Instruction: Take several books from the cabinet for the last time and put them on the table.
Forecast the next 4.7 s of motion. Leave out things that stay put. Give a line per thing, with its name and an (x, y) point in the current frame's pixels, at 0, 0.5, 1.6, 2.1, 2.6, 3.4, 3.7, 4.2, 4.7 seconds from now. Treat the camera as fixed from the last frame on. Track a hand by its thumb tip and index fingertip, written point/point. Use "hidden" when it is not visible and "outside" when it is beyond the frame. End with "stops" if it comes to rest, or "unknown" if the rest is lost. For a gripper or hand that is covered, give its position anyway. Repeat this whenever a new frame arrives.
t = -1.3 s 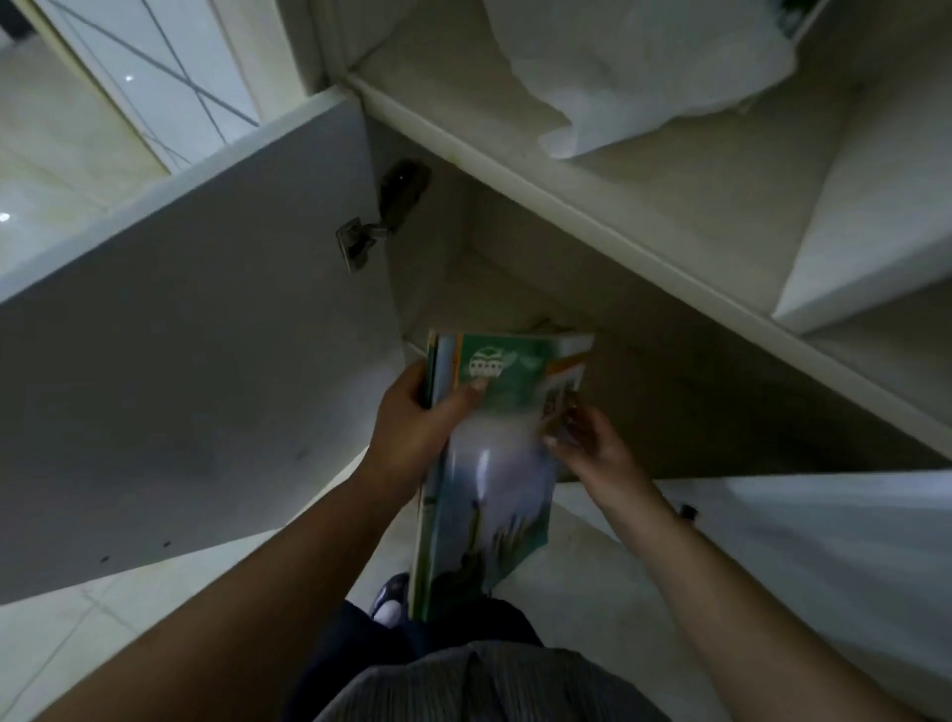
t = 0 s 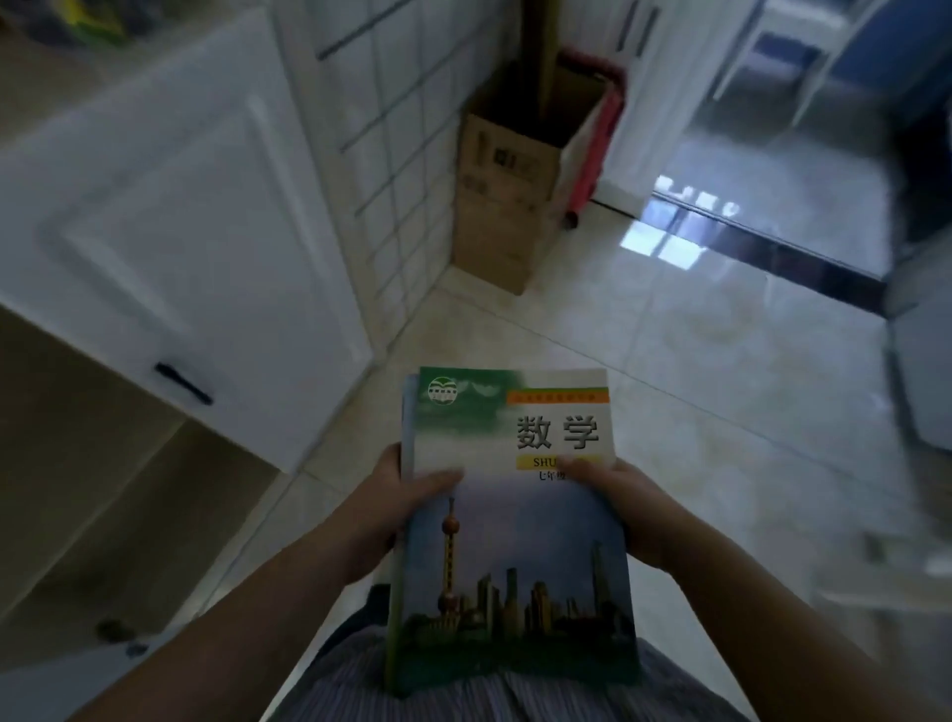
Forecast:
stack of math textbooks: (512, 524) (817, 673) outside outside outside outside outside stops
left hand: (464, 464)/(451, 450) (900, 658)/(785, 562) outside outside outside outside outside outside outside
right hand: (554, 463)/(546, 457) outside outside outside outside outside unknown

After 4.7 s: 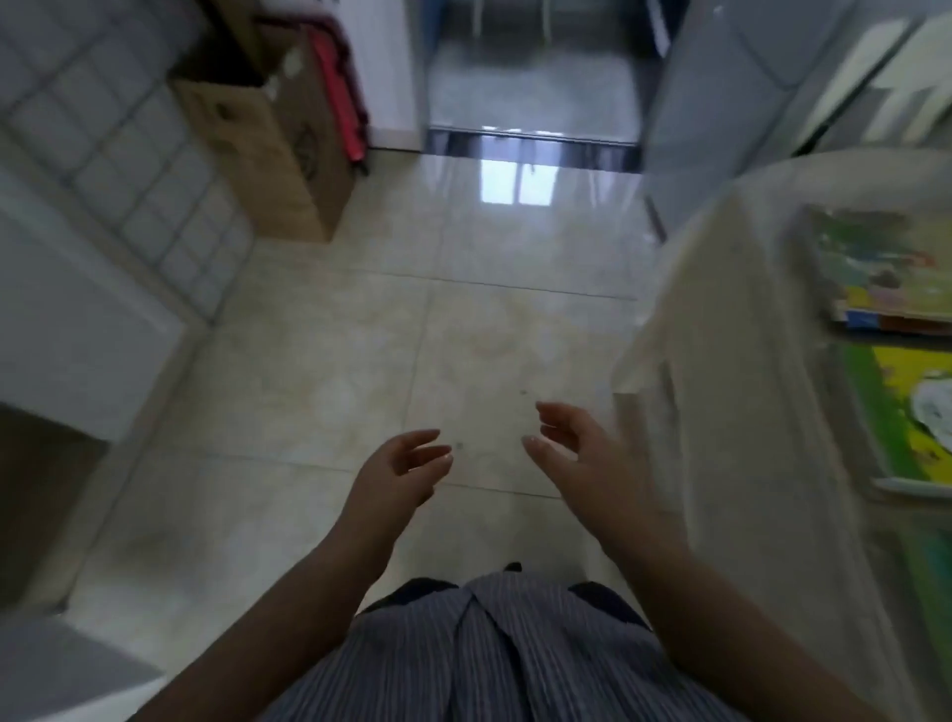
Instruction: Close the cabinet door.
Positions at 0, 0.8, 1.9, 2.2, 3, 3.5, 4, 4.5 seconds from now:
white cabinet door with black handle: (59, 667) (59, 667) outside outside outside outside outside outside
left hand: (450, 459)/(444, 433) outside outside outside outside outside outside outside
right hand: (523, 433)/(534, 397) outside outside outside outside outside outside outside

